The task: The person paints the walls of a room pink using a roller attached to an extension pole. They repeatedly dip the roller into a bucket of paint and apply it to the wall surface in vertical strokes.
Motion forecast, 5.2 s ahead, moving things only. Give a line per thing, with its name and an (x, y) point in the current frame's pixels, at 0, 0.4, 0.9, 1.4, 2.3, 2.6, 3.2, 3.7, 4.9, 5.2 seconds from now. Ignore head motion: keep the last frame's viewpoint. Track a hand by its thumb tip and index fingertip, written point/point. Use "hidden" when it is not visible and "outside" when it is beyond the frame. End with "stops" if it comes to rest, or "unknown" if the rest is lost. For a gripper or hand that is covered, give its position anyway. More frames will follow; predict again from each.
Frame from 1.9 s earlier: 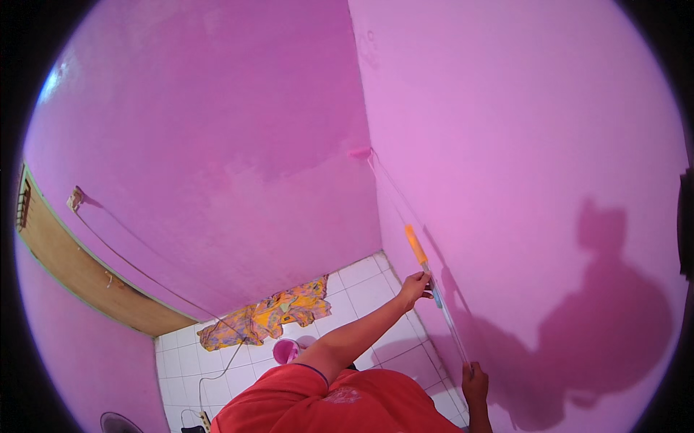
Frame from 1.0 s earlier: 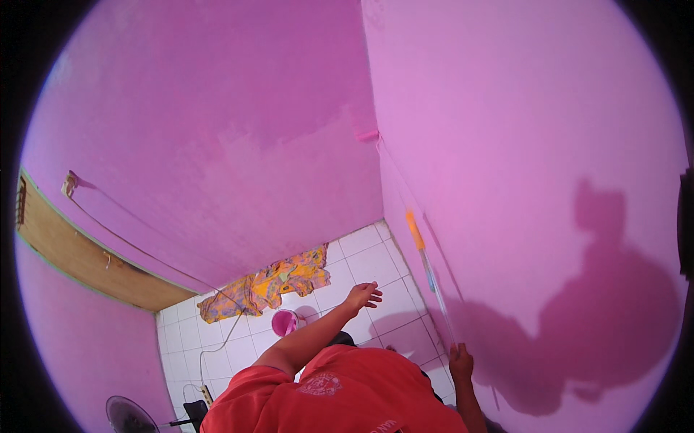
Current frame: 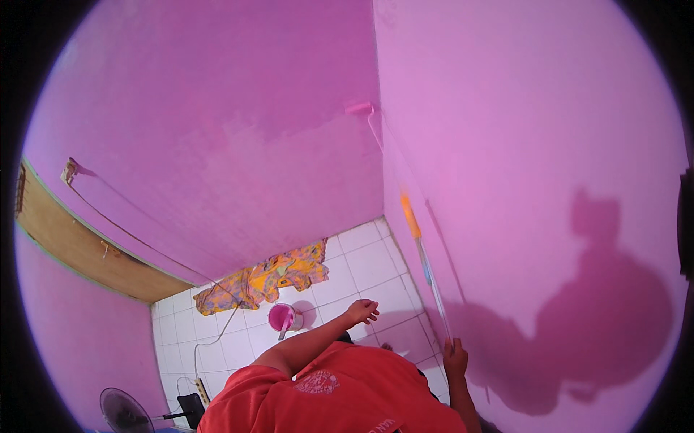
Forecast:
paint roller with orange handle on extension pole: (414, 227) (408, 256) (403, 234) (405, 243) (394, 237) (390, 252) (380, 241) (378, 265) (360, 261) (359, 273)
left hand: (378, 303)/(377, 306) (369, 308)/(368, 312) (363, 315)/(362, 319) (358, 317)/(358, 320) (344, 325)/(340, 330) (336, 328)/(334, 330) (335, 337)/(331, 337) (317, 341)/(314, 340) (296, 353)/(293, 353) (286, 352)/(284, 355)
right hand: (447, 341)/(452, 340) (444, 354)/(449, 358) (438, 347)/(443, 348) (439, 354)/(443, 355) (432, 352)/(437, 354) (425, 355)/(432, 355) (420, 355)/(425, 355) (409, 367)/(415, 369) (388, 370)/(396, 372) (389, 372)/(396, 373)

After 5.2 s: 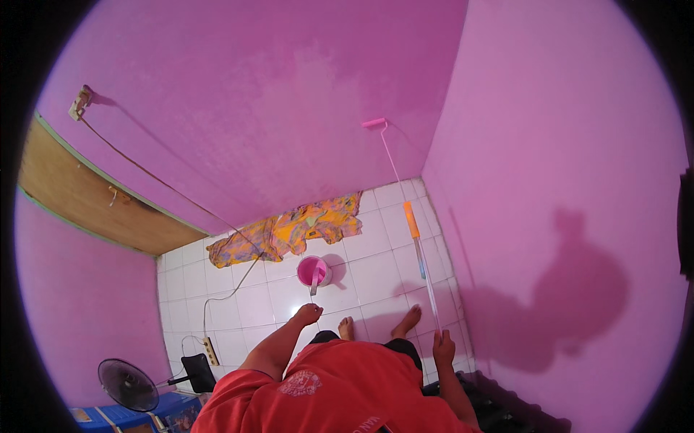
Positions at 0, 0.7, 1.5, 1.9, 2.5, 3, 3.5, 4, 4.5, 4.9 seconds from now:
paint roller with orange handle on extension pole: (413, 227) (405, 232) (411, 218) (407, 226) (395, 218) (404, 209) (414, 198) (393, 227) (401, 212) (400, 209)
left hand: (323, 309)/(318, 312) (328, 315)/(324, 322) (331, 318)/(328, 323) (334, 308)/(331, 313) (316, 325)/(314, 332) (333, 305)/(332, 312) (327, 314)/(324, 319) (318, 311)/(316, 319) (326, 325)/(320, 327) (325, 312)/(322, 317)
right hand: (436, 332)/(441, 333) (429, 313)/(433, 320) (449, 319)/(453, 323) (446, 316)/(451, 312) (428, 292)/(432, 290) (447, 343)/(456, 334) (442, 358)/(448, 349) (422, 328)/(429, 319) (438, 353)/(446, 344) (425, 359)/(432, 349)

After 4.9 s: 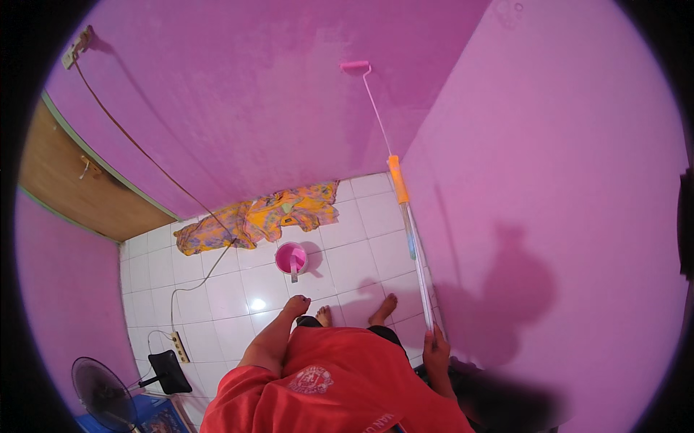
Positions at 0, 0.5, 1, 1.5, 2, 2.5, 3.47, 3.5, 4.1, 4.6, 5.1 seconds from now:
paint roller with orange handle on extension pole: (401, 192) (380, 215) (372, 212) (378, 205) (404, 185) (383, 201) (367, 214) (368, 213) (390, 162) (362, 204) (367, 179)
left hand: (309, 298)/(305, 304) (292, 304)/(289, 312) (292, 310)/(289, 316) (292, 319)/(288, 323) (305, 301)/(302, 306) (274, 326)/(273, 332) (276, 335)/(275, 341) (277, 337)/(275, 343) (286, 317)/(282, 321) (263, 314)/(259, 322) (274, 313)/(271, 320)
right hand: (428, 334)/(432, 324) (410, 315)/(414, 306) (397, 278)/(399, 278) (415, 295)/(418, 292) (443, 340)/(443, 334) (417, 330)/(422, 321) (398, 295)/(401, 291) (402, 300)/(404, 295) (413, 340)/(418, 326) (388, 336)/(395, 324) (390, 332)/(398, 318)

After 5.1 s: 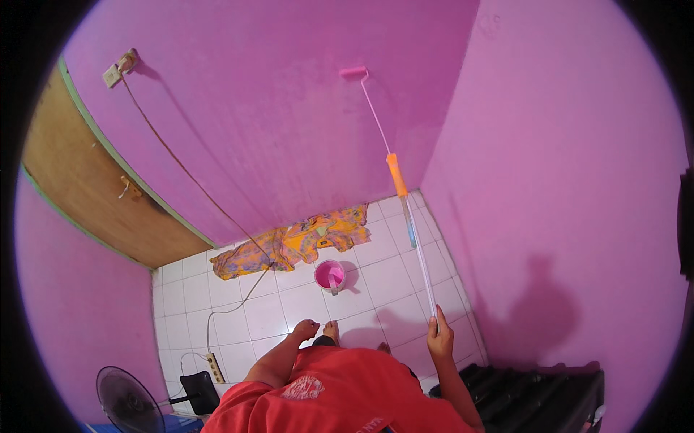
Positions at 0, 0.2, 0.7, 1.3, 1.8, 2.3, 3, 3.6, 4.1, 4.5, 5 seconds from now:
paint roller with orange handle on extension pole: (400, 186) (397, 213) (399, 189) (388, 233) (398, 251) (378, 258) (351, 263) (315, 269) (309, 284) (321, 285) (359, 287)
left hand: (319, 323)/(315, 330) (316, 326)/(312, 331) (314, 327)/(310, 333) (305, 329)/(301, 334) (319, 326)/(315, 332) (315, 337)/(308, 345) (330, 310)/(326, 311) (332, 285)/(346, 291) (332, 291)/(338, 293) (351, 296)/(351, 298) (392, 301)/(393, 307)
right hand: (433, 318)/(439, 305) (428, 324)/(434, 313) (429, 324)/(434, 312) (420, 323)/(423, 315) (431, 327)/(434, 325) (421, 334)/(424, 327) (407, 327)/(409, 320) (404, 325)/(406, 320) (404, 330)/(405, 326) (422, 333)/(420, 324) (470, 358)/(466, 342)

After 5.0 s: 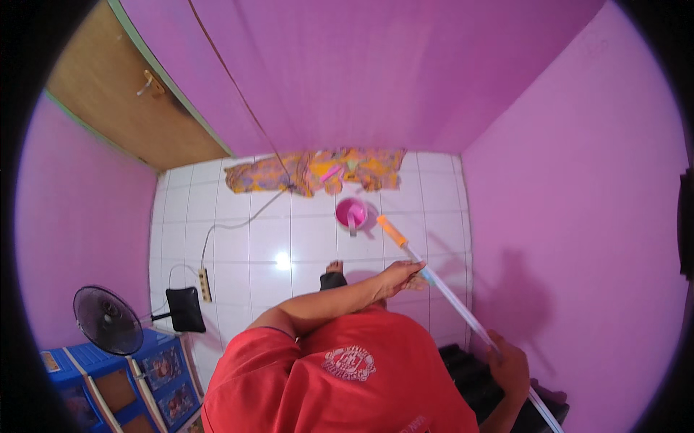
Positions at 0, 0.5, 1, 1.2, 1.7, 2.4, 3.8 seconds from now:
paint roller with orange handle on extension pole: (398, 238) (401, 247) (382, 249) (373, 246) (353, 235) (343, 239) (348, 231)
left hand: (424, 262)/(422, 269) (426, 267)/(428, 275) (400, 270)/(402, 277) (389, 267)/(390, 276) (299, 255)/(297, 261) (258, 267)/(253, 271) (275, 245)/(272, 253)
right hand: (490, 348)/(491, 330) (489, 344)/(489, 325) (438, 333)/(439, 319) (417, 327)/(418, 311) (384, 315)/(391, 301) (373, 319)/(381, 307) (385, 307)/(389, 295)

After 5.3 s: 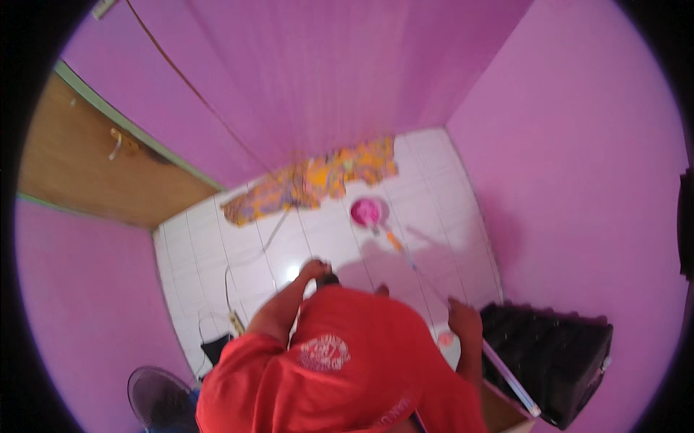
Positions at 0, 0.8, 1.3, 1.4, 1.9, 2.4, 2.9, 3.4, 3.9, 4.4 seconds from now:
paint roller with orange handle on extension pole: (397, 245) (434, 226) (423, 135) (420, 100) hidden hidden hidden hidden hidden hidden
left hand: (330, 268)/(323, 272) (445, 240)/(449, 245) (454, 186)/(451, 170) (452, 161)/(453, 144) unknown
right hand: (452, 309)/(451, 298) (502, 348)/(501, 335) (484, 331)/(480, 323) (483, 328)/(478, 321) (456, 290)/(449, 288) (430, 170)/(432, 148) unknown

